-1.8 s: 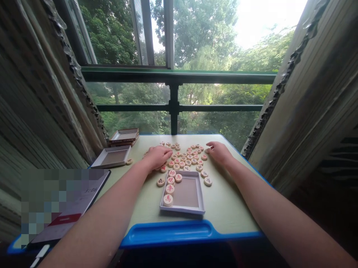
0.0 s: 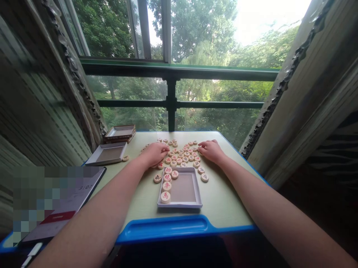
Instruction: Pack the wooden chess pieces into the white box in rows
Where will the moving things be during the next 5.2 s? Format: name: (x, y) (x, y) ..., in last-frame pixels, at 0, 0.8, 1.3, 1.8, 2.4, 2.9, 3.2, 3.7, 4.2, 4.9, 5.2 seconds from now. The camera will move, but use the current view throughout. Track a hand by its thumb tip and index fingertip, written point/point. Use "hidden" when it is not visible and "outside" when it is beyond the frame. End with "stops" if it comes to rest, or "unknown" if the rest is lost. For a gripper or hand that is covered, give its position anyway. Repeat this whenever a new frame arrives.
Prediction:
left hand: (167, 152)/(170, 152) (168, 151)/(170, 152) (168, 151)/(170, 152) (171, 152)/(171, 152) (178, 154)/(179, 153) (180, 153)/(180, 152) (181, 152)/(180, 152) (175, 149)/(174, 150) (170, 156)/(171, 157) (170, 154)/(172, 153) (167, 158)/(173, 153)
right hand: (199, 147)/(198, 147) (196, 150)/(196, 150) (198, 150)/(197, 151) (197, 150)/(197, 150) (192, 146)/(192, 144) (185, 156)/(181, 148) (182, 156)/(180, 150) (191, 155)/(189, 153) (192, 154)/(193, 153) (186, 156)/(181, 156) (186, 157)/(185, 159)

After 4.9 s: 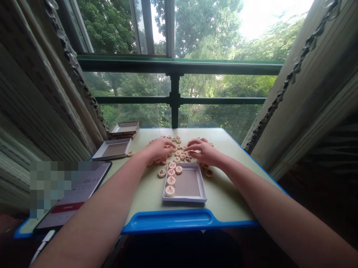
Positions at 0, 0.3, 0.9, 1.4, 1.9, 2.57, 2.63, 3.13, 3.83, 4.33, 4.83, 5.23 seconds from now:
left hand: (174, 150)/(176, 149) (171, 153)/(177, 149) (168, 163)/(172, 157) (176, 150)/(173, 150) (172, 152)/(173, 152) (174, 153)/(176, 152) (176, 154)/(177, 153) (172, 150)/(173, 150) (160, 161)/(160, 159) (156, 161)/(160, 155) (161, 163)/(161, 159) (152, 167)/(152, 162)
right hand: (190, 152)/(185, 152) (190, 153)/(189, 155) (188, 155)/(187, 156) (193, 153)/(190, 154) (205, 160)/(199, 158) (205, 160)/(206, 159) (202, 159)/(204, 159) (199, 160)/(197, 159) (198, 158)/(198, 158) (191, 155)/(194, 157) stops

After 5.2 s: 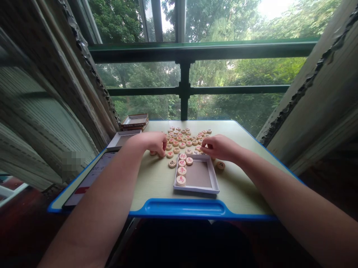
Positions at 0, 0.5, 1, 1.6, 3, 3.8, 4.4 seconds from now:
left hand: (163, 158)/(163, 153) (171, 157)/(167, 153) (172, 161)/(172, 155) (159, 157)/(157, 153) (165, 142)/(168, 141) (174, 142)/(185, 140) (170, 142)/(178, 139)
right hand: (202, 148)/(204, 150) (200, 155)/(199, 157) (200, 156)/(197, 157) (200, 155)/(197, 156) (199, 153)/(200, 156) (191, 150)/(186, 150) (199, 137)/(198, 134)

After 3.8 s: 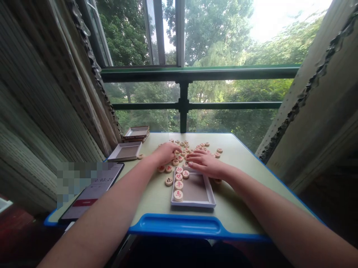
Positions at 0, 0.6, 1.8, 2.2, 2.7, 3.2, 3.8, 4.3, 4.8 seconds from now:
round wooden chess piece with red character: hidden hidden hidden hidden hidden hidden (198, 157) (188, 171) (187, 171)
left hand: (172, 154)/(183, 153) (169, 154)/(177, 151) (177, 155)/(182, 151) (180, 152)/(184, 148) (191, 151)/(190, 144) (186, 142)/(186, 138) (176, 154)/(178, 153) stops
right hand: (189, 163)/(184, 162) (197, 150)/(196, 147) (195, 154)/(195, 156) (196, 155)/(195, 156) (192, 158)/(190, 150) (191, 170)/(192, 166) (197, 155)/(200, 156) (189, 174)/(190, 170) (187, 175)/(190, 171)

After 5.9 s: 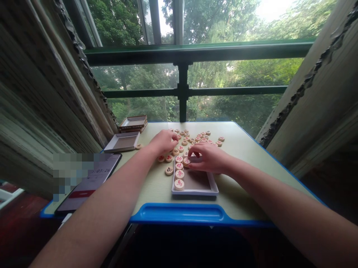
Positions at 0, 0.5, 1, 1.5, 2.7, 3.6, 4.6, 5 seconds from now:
left hand: (176, 141)/(178, 142) (176, 141)/(178, 142) (177, 141)/(178, 142) (180, 140)/(179, 140) (186, 145)/(181, 146) (179, 140)/(178, 141) stops
right hand: (188, 165)/(189, 159) (189, 164)/(190, 159) (191, 152)/(194, 152) (190, 151)/(192, 152) (191, 154)/(193, 155) (190, 163)/(189, 161) (189, 165)/(186, 152) (189, 166)/(187, 158)

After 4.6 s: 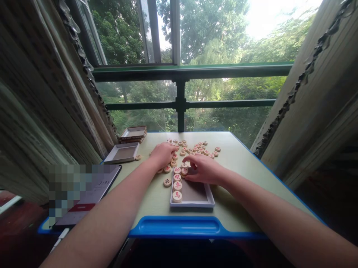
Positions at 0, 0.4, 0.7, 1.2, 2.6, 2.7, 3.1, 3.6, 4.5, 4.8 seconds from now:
left hand: (174, 151)/(178, 151) (175, 151)/(178, 151) (174, 151)/(178, 152) (170, 153)/(175, 152) (170, 149)/(175, 148) (166, 150)/(174, 147) (162, 153)/(170, 148) (162, 152)/(171, 147) (169, 149)/(178, 147) (176, 156)/(180, 156)
right hand: (187, 176)/(183, 163) (186, 177)/(185, 169) (185, 175)/(185, 171) (185, 175)/(185, 169) (193, 156)/(192, 159) (194, 156)/(191, 158) (195, 156)/(192, 156) (194, 157)/(191, 157) (190, 158)/(185, 154) (190, 160)/(185, 160)

